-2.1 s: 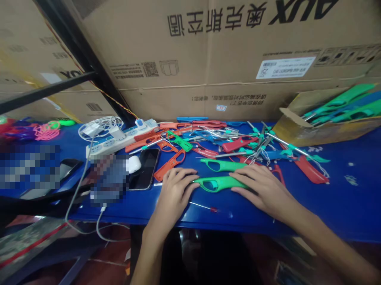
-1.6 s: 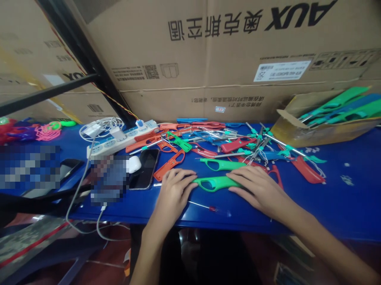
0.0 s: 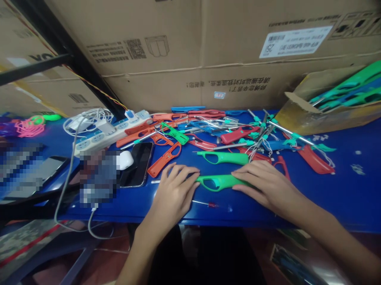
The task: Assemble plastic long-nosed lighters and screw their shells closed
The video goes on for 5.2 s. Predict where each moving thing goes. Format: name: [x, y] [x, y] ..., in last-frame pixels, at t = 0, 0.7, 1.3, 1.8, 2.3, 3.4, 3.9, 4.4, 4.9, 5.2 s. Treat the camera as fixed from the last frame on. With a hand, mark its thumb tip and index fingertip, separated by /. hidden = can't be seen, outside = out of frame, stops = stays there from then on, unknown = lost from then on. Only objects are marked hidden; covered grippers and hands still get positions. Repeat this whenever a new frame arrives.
green long-nosed lighter: [220, 182] [214, 178] [202, 203] [199, 250] [199, 251] [158, 174] [167, 180] [171, 176] [168, 177] [172, 177]
left hand: [198, 183]/[204, 178] [188, 175]/[197, 171] [173, 205]/[198, 181] [211, 229]/[220, 238] [213, 232]/[218, 240] [144, 158]/[164, 158] [154, 162]/[175, 163] [165, 164]/[177, 160] [161, 163]/[176, 161] [166, 163]/[181, 159]
right hand: [236, 187]/[232, 179] [240, 177]/[227, 173] [210, 236]/[203, 222] [260, 209]/[231, 199] [196, 214]/[191, 217] [354, 176]/[360, 175] unknown

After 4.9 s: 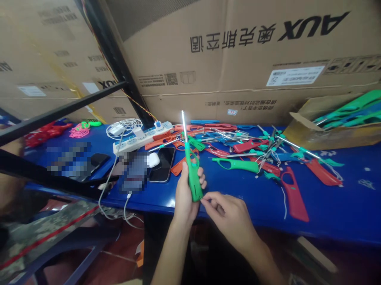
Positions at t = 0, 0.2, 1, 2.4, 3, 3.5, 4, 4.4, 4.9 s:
green long-nosed lighter: [192, 173] [195, 172] [189, 170] [188, 169] [187, 169] [187, 169] [187, 169] [186, 169] [183, 170]
small purple-handled screwdriver: [228, 199] [228, 199] [228, 199] [233, 183] [227, 188] [224, 188] [223, 188] [221, 185] [222, 184]
left hand: [188, 160]/[198, 161] [192, 161]/[202, 160] [186, 165]/[197, 166] [196, 164]/[194, 171] [196, 164]/[193, 170] [194, 162]/[194, 170] [188, 162]/[194, 172] [186, 163]/[193, 170] [184, 167]/[190, 171]
right hand: [204, 199]/[204, 204] [204, 198]/[203, 202] [205, 194]/[201, 194] [235, 181]/[238, 178] [226, 184]/[232, 185] [232, 184]/[228, 176] [233, 182]/[228, 179] [236, 176]/[229, 165] [233, 178]/[230, 163]

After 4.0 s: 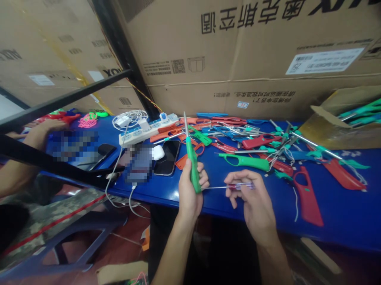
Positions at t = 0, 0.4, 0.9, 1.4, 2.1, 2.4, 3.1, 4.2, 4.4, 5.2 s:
small purple-handled screwdriver: [231, 186] [229, 182] [229, 181] [230, 184] [235, 179] [236, 179] [231, 182] [227, 184] [229, 188] [229, 188]
left hand: [194, 156]/[199, 167] [191, 157]/[199, 165] [189, 161]/[196, 166] [188, 162]/[195, 165] [193, 157]/[200, 160] [196, 157]/[200, 156] stops
right hand: [242, 180]/[236, 176] [245, 174]/[238, 161] [242, 176]/[238, 159] [239, 177]/[234, 185] [248, 174]/[243, 165] [244, 172]/[246, 161] [245, 178]/[240, 164] [240, 186]/[239, 165] [237, 188]/[233, 177] [231, 184]/[230, 189]

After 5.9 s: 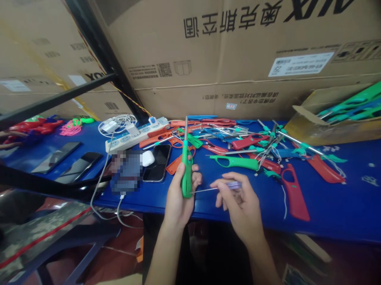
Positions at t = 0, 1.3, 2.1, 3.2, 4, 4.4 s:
small purple-handled screwdriver: [220, 188] [219, 193] [219, 193] [220, 194] [217, 192] [220, 198]
right hand: [220, 186]/[222, 177] [231, 192]/[221, 191] [225, 186]/[222, 194] [227, 185]/[218, 187] [236, 188]/[219, 186] [229, 186]/[227, 212]

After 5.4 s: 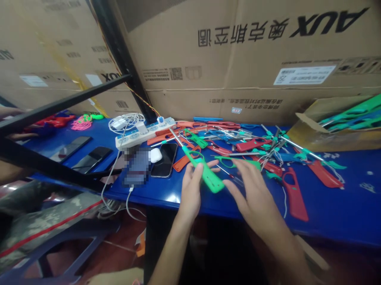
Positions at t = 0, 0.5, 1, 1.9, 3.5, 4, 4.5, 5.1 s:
green long-nosed lighter: [205, 171] [218, 154] [257, 125] [258, 141] [299, 124] hidden hidden hidden
left hand: [203, 163]/[205, 163] [229, 182]/[223, 165] [226, 180]/[220, 162] [223, 177]/[217, 163] [223, 178]/[219, 164] [224, 179]/[221, 166] [206, 165]/[206, 154] [194, 140]/[199, 140]
right hand: [225, 183]/[230, 164] [237, 163]/[229, 154] [260, 132]/[262, 122] [258, 144]/[262, 143] [296, 131]/[302, 132] unknown

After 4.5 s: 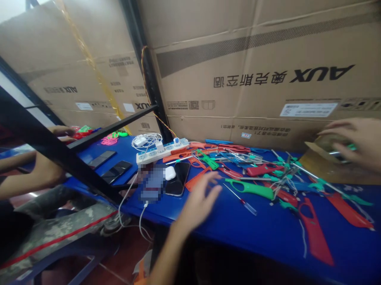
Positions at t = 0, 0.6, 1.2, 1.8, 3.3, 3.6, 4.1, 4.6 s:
green lighter shell half: [210, 162] [212, 161] [226, 211] [229, 211] [235, 204] stops
left hand: [218, 186]/[218, 175] [206, 160]/[211, 160] [226, 216]/[233, 208] [229, 225]/[231, 221] [223, 174]/[228, 169] [222, 168]/[224, 165] [204, 145]/[206, 146] [219, 155]/[221, 156]
right hand: [324, 130]/[319, 141] [244, 191]/[235, 181] [240, 198]/[253, 203] [249, 190]/[251, 193] [260, 171]/[257, 171] [255, 174]/[254, 174] [258, 164]/[255, 166] [256, 168]/[254, 168]

